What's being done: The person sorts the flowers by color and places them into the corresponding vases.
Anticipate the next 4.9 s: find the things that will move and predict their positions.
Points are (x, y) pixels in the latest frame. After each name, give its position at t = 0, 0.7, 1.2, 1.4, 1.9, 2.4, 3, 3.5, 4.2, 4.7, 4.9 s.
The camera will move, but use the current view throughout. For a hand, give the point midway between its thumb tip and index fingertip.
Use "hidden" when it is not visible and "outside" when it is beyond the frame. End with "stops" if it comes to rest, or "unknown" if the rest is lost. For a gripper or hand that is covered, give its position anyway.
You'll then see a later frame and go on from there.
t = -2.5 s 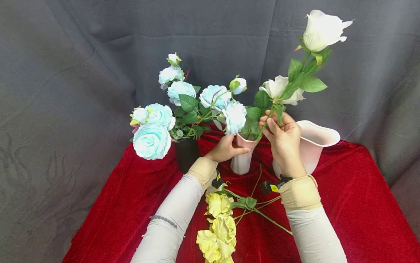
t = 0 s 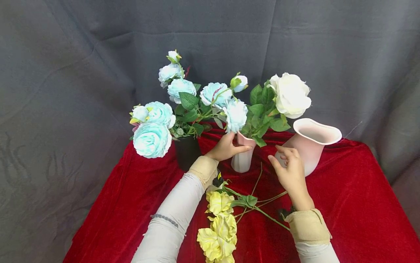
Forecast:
white rose with leafy stem: (248, 201) (248, 203) (247, 197) (245, 190) (249, 179) (257, 183) (269, 185) (286, 177) (302, 155) (299, 122) (298, 108)
right hand: (270, 150) (257, 209) (255, 204) (255, 199) (253, 195) (259, 200) (273, 202) (284, 198) (287, 181) (280, 152) (278, 141)

